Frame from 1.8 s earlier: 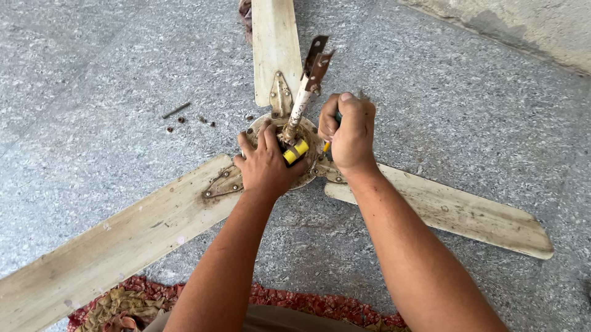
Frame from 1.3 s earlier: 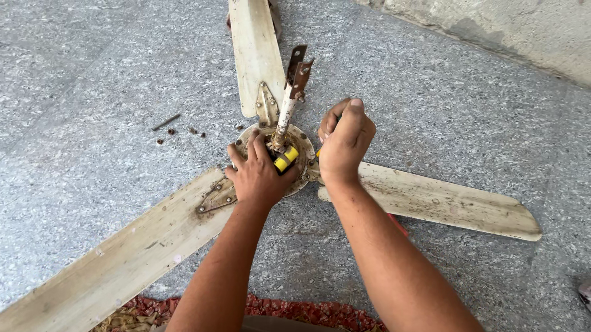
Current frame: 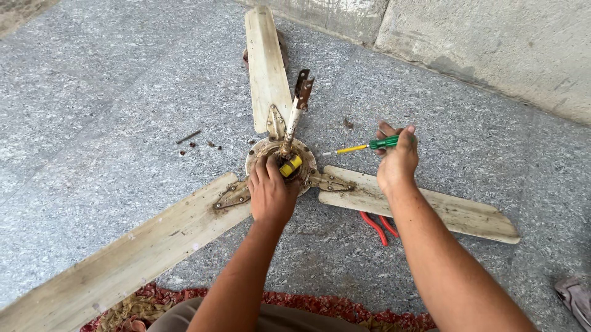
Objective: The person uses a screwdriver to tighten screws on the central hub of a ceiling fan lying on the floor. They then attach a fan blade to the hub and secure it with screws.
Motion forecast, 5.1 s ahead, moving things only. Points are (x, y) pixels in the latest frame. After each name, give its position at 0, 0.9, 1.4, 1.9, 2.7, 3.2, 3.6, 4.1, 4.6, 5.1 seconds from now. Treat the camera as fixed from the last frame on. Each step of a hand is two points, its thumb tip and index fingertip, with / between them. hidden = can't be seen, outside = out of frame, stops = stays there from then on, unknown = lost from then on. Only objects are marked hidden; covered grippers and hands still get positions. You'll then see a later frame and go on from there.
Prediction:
green-handled screwdriver with yellow shaft: (366, 147) (367, 141) (378, 138) (374, 149) (377, 145) (380, 153) stops
left hand: (295, 183)/(270, 157) (339, 138)/(339, 141) (347, 136)/(348, 141) (350, 144)/(352, 150) (351, 151)/(339, 142) (328, 164)/(317, 153) (275, 170)/(263, 164) (216, 176)/(196, 156) (188, 173)/(173, 152) (209, 167)/(203, 150)
right hand: (413, 128)/(399, 131) (418, 136)/(400, 138) (406, 135)/(408, 132) (400, 149)/(406, 146) (369, 155)/(380, 136) (332, 163)/(341, 145) (282, 173)/(287, 154) (219, 180)/(224, 157) (202, 170)/(205, 148) (215, 164)/(219, 144)

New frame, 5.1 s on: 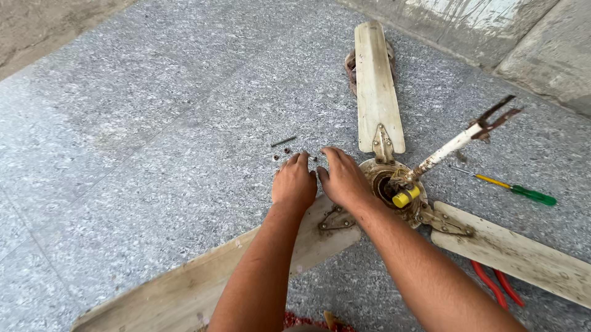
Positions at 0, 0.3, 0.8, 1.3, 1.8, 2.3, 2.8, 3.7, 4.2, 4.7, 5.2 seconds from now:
small dark screw: (315, 159) (315, 159) (314, 159) (313, 159) (337, 164) (388, 180) (456, 205) (469, 202) (469, 210) stops
left hand: (312, 173)/(304, 153) (313, 170)/(309, 161) (307, 173)/(308, 165) (306, 167)/(311, 158) (333, 167)/(335, 155) (379, 180)/(377, 165) (441, 204)/(443, 191) (448, 202)/(446, 192) (444, 207)/(443, 199) (442, 204)/(443, 199) (450, 207)/(448, 200)
right hand: (318, 171)/(324, 149) (322, 169)/(320, 151) (327, 169)/(316, 161) (327, 163)/(321, 161) (343, 160)/(339, 159) (385, 175)/(384, 169) (439, 194)/(432, 187) (459, 201)/(451, 196) (460, 207)/(452, 205) (469, 204)/(460, 205) (462, 206)/(453, 205)

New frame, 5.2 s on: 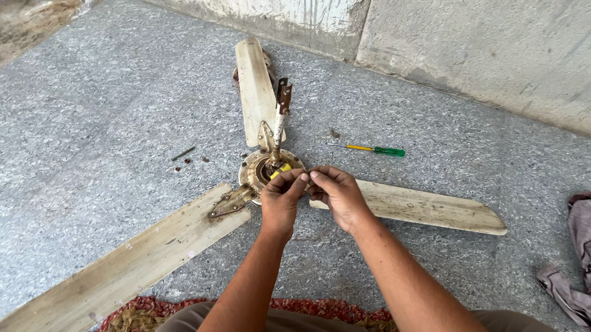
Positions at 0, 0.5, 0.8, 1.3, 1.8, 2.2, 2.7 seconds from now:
left hand: (304, 177)/(305, 172) (304, 180)/(305, 175) (304, 180)/(305, 176) (305, 180)/(305, 173) (303, 179)/(304, 171) (305, 180)/(306, 174) (295, 191)/(289, 184)
right hand: (314, 174)/(310, 175) (314, 176)/(310, 176) (313, 176)/(309, 179) (314, 176)/(312, 175) (314, 176)/(310, 173) (314, 178)/(312, 177) (310, 186)/(312, 185)

